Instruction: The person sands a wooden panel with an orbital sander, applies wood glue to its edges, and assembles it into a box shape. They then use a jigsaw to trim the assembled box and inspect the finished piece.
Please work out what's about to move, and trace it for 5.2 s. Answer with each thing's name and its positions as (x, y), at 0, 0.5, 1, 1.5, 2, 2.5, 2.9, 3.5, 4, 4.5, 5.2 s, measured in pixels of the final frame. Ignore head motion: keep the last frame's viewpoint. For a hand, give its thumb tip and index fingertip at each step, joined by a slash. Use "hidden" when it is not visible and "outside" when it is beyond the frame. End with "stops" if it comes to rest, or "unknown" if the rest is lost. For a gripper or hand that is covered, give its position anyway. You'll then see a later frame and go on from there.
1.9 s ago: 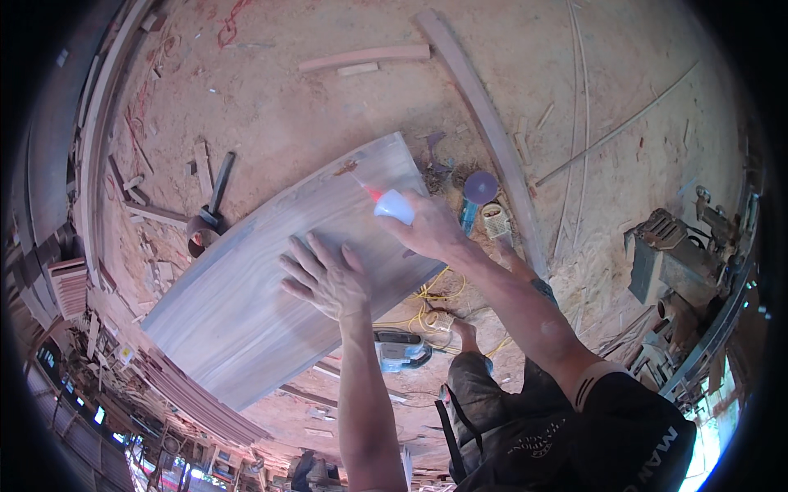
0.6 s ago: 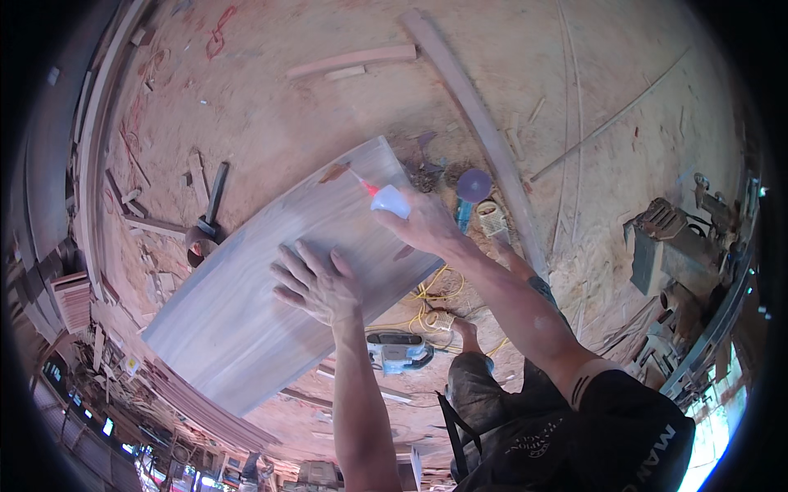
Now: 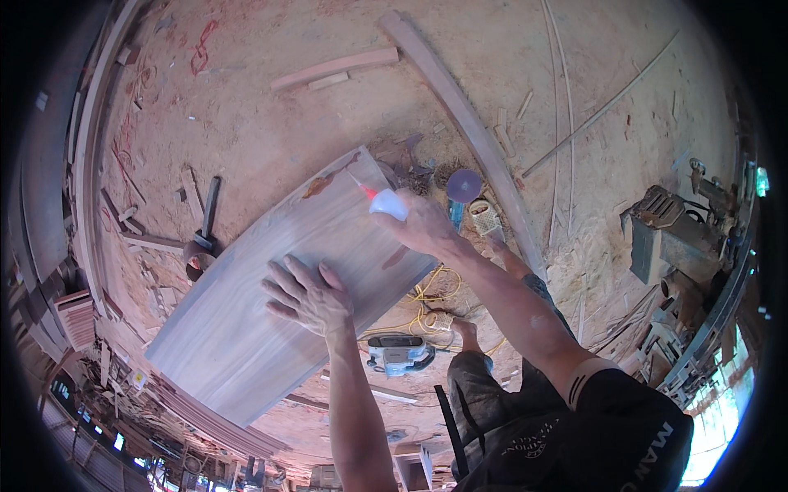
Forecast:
white glue bottle with red nozzle: (388, 205) (397, 193) (372, 238) (298, 292) (268, 308) (276, 301) (290, 291) (288, 294) (295, 285) (312, 270) (324, 260)
left hand: (321, 265)/(285, 258) (322, 265)/(285, 259) (326, 265)/(290, 257) (282, 341)/(267, 320) (288, 351)/(273, 328) (288, 350)/(273, 327) (287, 349)/(272, 326) stops
right hand: (378, 216)/(393, 204) (383, 205)/(402, 195) (364, 255)/(375, 225) (289, 311)/(300, 274) (258, 325)/(277, 302) (269, 315)/(282, 294) (280, 305)/(295, 283) (278, 308)/(295, 286) (283, 298)/(302, 277) (298, 283)/(316, 262) (309, 272)/(330, 255)

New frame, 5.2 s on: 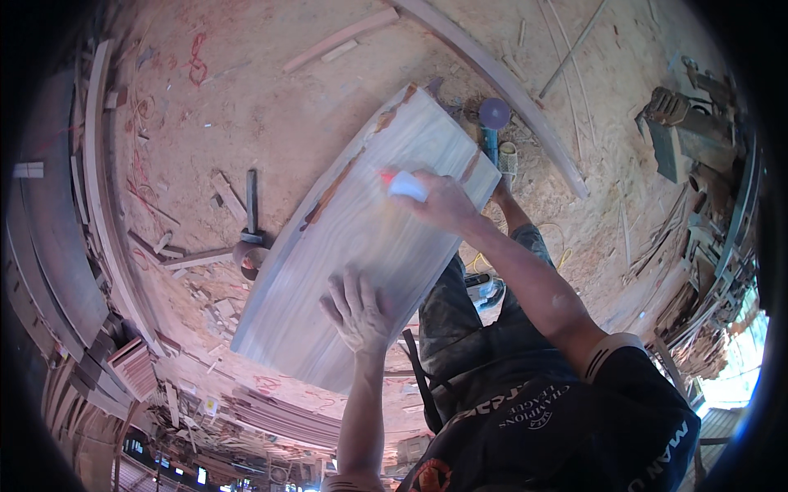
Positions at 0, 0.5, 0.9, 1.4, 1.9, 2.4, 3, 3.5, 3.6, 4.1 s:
white glue bottle with red nozzle: (408, 186) (408, 185) (439, 166) (575, 211) (679, 259) (673, 297) (728, 243) (750, 211) (751, 216) hidden
left hand: (379, 291)/(361, 272) (378, 291)/(361, 272) (378, 291)/(361, 272) (418, 279)/(400, 259) (553, 238)/(541, 223) (480, 238)/(470, 239) (539, 321)/(531, 317) (554, 346)/(534, 342) (549, 344)/(535, 338) (538, 354)/(533, 346)
right hand: (397, 199)/(410, 182) (399, 198)/(410, 176) (427, 179)/(441, 164) (556, 224)/(562, 194) (648, 237)/(648, 224) (666, 280)/(662, 278) (731, 162)/(735, 161) (735, 164)/(740, 160) (726, 179)/(731, 173) (612, 236)/(603, 218)

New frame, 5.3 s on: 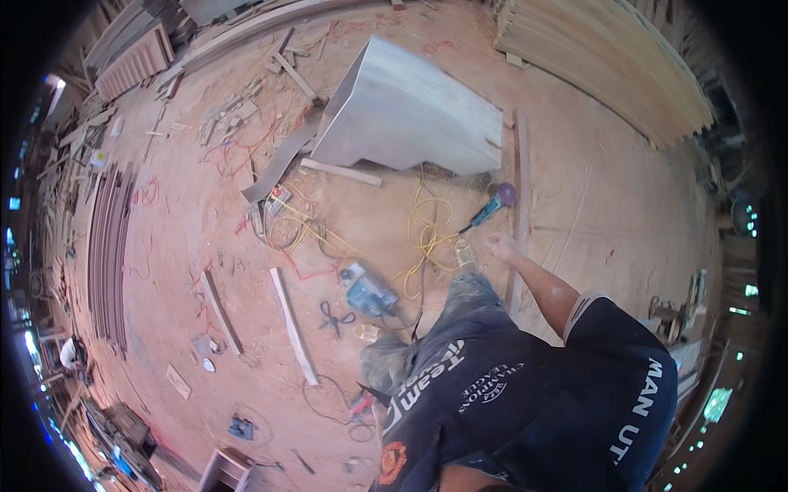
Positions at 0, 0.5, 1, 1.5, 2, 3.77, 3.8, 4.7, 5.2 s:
blue and silver belt sander: (368, 292) (368, 292) (365, 291) (305, 343) (262, 278) (264, 31) (266, 28) outside (374, 4)
left hand: (386, 383)/(385, 381) (376, 384)/(364, 380) (372, 384)/(363, 384) (252, 333)/(262, 332) (237, 237)/(238, 244) outside outside outside outside
right hand: (482, 240)/(486, 242) (382, 328)/(389, 316) (373, 314)/(379, 308) (324, 359)/(331, 349) (270, 304)/(277, 294) (242, 54)/(259, 54) (244, 48)/(261, 49) outside outside/(346, 4)

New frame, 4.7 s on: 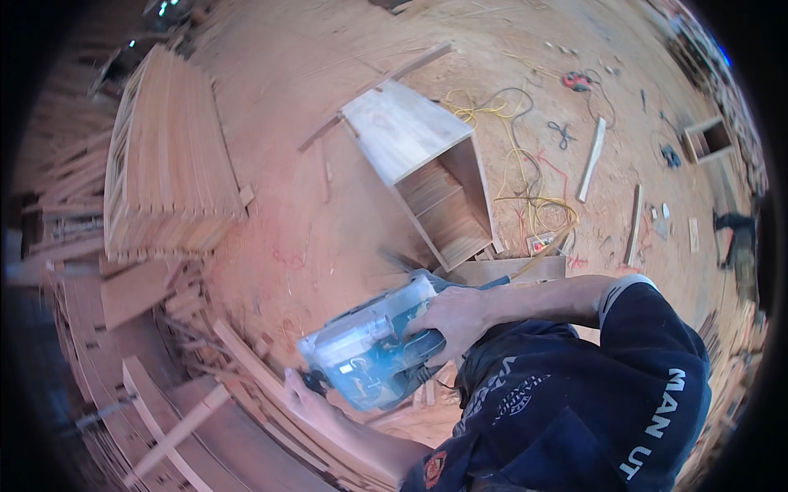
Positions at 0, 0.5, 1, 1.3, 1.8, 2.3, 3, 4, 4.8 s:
blue and silver belt sander: (373, 349) (358, 179) (385, 141) (383, 138) (364, 113) (362, 112) (359, 110) (396, 144) (347, 101)
left hand: (287, 372)/(304, 373) (311, 149)/(314, 156) (371, 114)/(374, 119) (374, 116)/(377, 122) (363, 100)/(362, 103) (359, 96)/(359, 94) (356, 99)/(355, 100) (390, 122)/(386, 118) (346, 88)/(344, 85)
right hand: (434, 366)/(417, 337) (376, 202)/(391, 191) (377, 151)/(402, 153) (373, 143)/(395, 145) (353, 109)/(370, 116) (351, 108)/(367, 112) (353, 110)/(364, 115) (387, 170)/(408, 164) (340, 99)/(352, 100)

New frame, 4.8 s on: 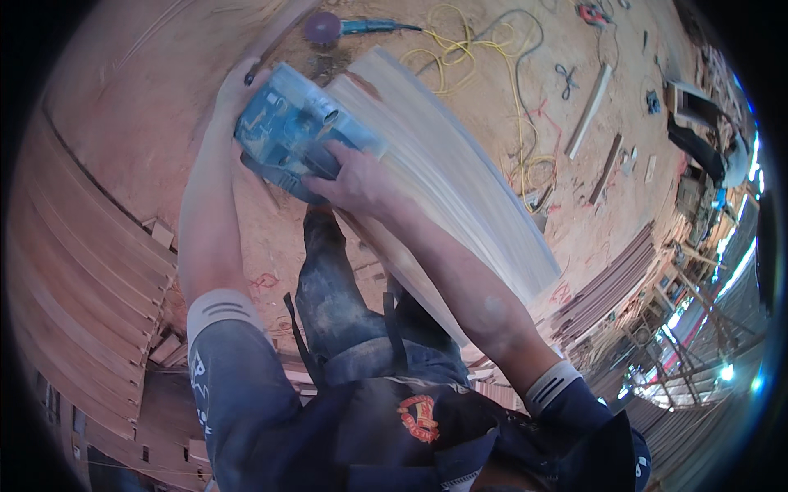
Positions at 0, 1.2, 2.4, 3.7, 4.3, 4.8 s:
blue and silver belt sander: (299, 133) (304, 170) (403, 273) (434, 319) (304, 103) (424, 195)
left hand: (268, 72)/(257, 58) (271, 106)/(259, 93) (362, 205)/(345, 194) (397, 260)/(379, 237) (278, 46)/(270, 31) (390, 108)/(376, 82)
right hand: (310, 184)/(325, 153) (319, 221)/(331, 201) (427, 340)/(433, 301) (446, 377)/(453, 340) (307, 143)/(325, 122) (439, 266)/(449, 229)

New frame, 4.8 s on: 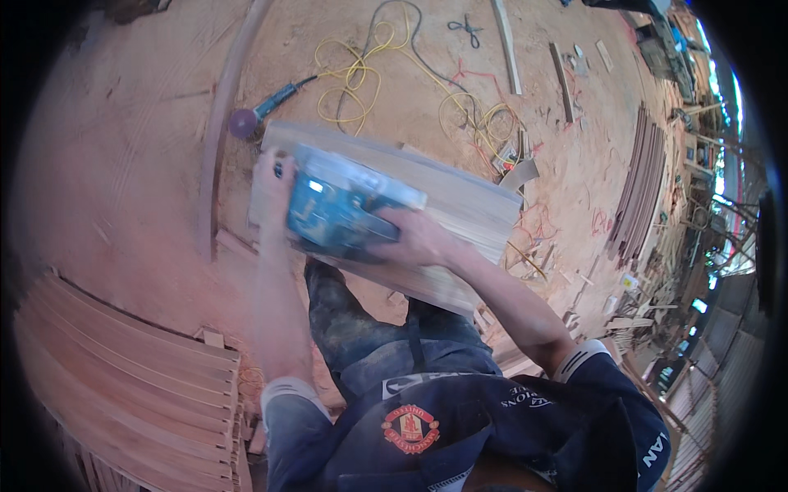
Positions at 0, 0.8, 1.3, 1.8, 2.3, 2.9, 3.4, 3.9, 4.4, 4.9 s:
blue and silver belt sander: (345, 207) (301, 198) (274, 161) (417, 223) (324, 220) (272, 159) (326, 183) (482, 233) (304, 186) (266, 139)
left hand: (292, 160)/(277, 148) (253, 170)/(242, 162) (235, 129)/(226, 119) (359, 177)/(335, 164) (272, 186)/(272, 192) (235, 122)/(231, 121) (276, 136)/(268, 132) (432, 175)/(410, 162) (253, 153)/(250, 149) (230, 110)/(228, 102)
right hand: (371, 253)/(373, 221) (316, 238)/(322, 212) (280, 192)/(289, 169) (452, 286)/(451, 250) (355, 273)/(357, 245) (277, 190)/(287, 169) (346, 227)/(352, 200) (513, 295)/(512, 260) (318, 229)/(324, 203) (277, 163)/(287, 149)

